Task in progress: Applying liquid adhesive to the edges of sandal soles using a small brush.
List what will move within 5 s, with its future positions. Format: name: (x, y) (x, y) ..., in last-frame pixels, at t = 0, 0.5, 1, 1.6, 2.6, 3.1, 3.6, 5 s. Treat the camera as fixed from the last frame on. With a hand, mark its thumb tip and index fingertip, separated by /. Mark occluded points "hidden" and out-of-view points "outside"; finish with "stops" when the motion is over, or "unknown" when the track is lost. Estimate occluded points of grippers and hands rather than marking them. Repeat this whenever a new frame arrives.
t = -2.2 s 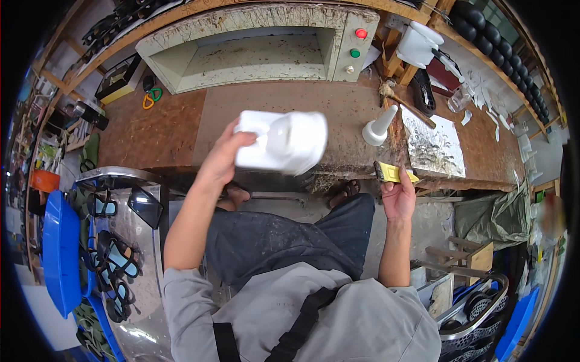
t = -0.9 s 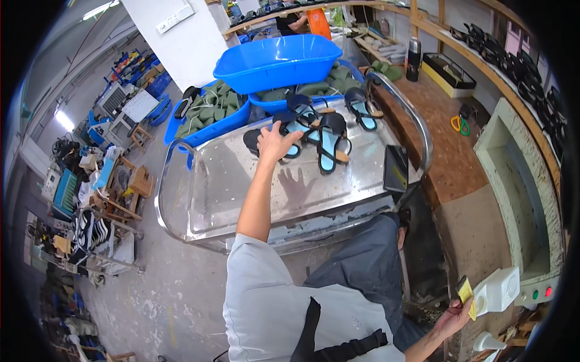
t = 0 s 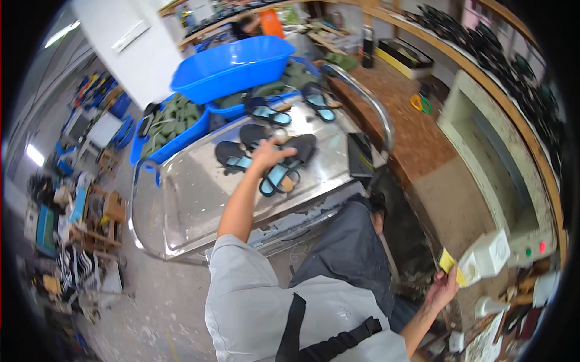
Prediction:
yellow glue brush: (451, 267) (453, 281) (456, 288) (461, 319) (459, 259) (474, 270) (460, 226) (471, 285)
bunch of three black sandals with blue insoles: (267, 158) (278, 159) (318, 138) (457, 179) (450, 185) stops
black sandal with blue insole: (267, 112) (267, 112) (267, 112) (267, 112) (277, 130) (286, 140) stops
black sandal with blue insole and white underside: (318, 101) (318, 101) (318, 101) (318, 101) (318, 101) (308, 88) (416, 279) (431, 261)
left hand: (294, 153)/(276, 142) (296, 167)/(278, 140) (293, 87)/(285, 106) (457, 151)/(449, 136) (297, 127)/(280, 120) (303, 87)/(301, 82) (426, 242)/(425, 244) (432, 244)/(436, 256)
right hand: (456, 269)/(453, 263) (457, 283)/(454, 278) (460, 290)/(456, 287) (464, 320)/(465, 313) (465, 261)/(461, 259) (475, 277)/(468, 273) (454, 230)/(467, 214) (470, 283)/(470, 281)

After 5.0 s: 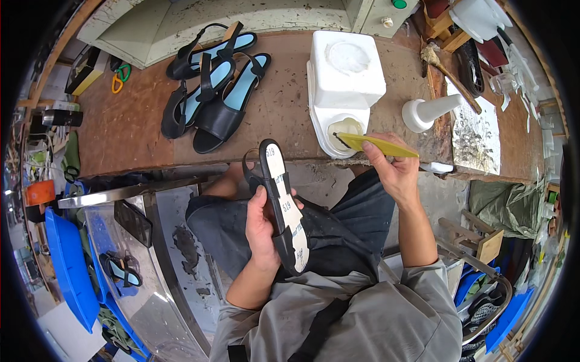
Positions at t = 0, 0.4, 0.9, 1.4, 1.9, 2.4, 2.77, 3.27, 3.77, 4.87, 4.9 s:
yellow glue brush: (374, 145) (371, 147) (381, 166) (369, 251) (385, 253) (369, 285) (371, 295) (372, 313) (382, 323) (394, 231) (382, 221)
black sandal with blue insole and white underside: (282, 206) (283, 200) (287, 216) (298, 261) (298, 281) (296, 281) (299, 275) (298, 274) (300, 276) (228, 227) (224, 222)
left hand: (258, 191)/(283, 185) (259, 186)/(283, 179) (262, 200)/(297, 193) (268, 245)/(316, 238) (266, 269)/(316, 256) (263, 266)/(309, 254) (264, 259)/(310, 237) (252, 260)/(309, 242) (252, 263)/(307, 241) (186, 218)/(232, 196) (173, 209)/(215, 186)
right hand: (368, 146)/(367, 140) (363, 148)/(362, 143) (367, 167)/(367, 164) (365, 254)/(366, 238) (376, 255)/(380, 244) (366, 294)/(365, 283) (362, 300)/(372, 292) (363, 316)/(373, 310) (375, 330)/(379, 317) (392, 220)/(381, 221) (387, 201)/(373, 207)

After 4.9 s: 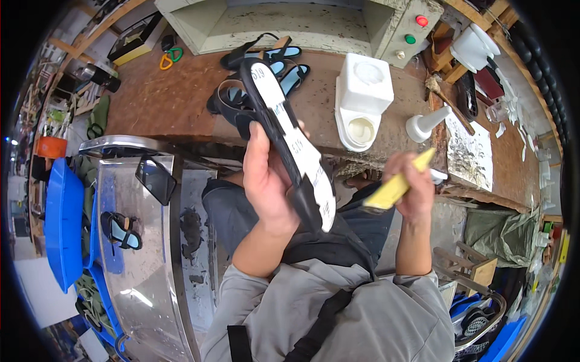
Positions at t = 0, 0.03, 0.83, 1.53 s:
yellow glue brush: (398, 183) (388, 181) (393, 138) (386, 145)
black sandal with blue insole and white underside: (286, 145) (284, 140) (297, 129) (311, 140)
left hand: (257, 132)/(295, 124) (249, 123)/(287, 113) (315, 161)/(307, 160) (309, 164)/(317, 166)
right hand: (396, 172)/(388, 176) (391, 163)/(381, 171) (392, 137)/(386, 139) (384, 140)/(383, 143)

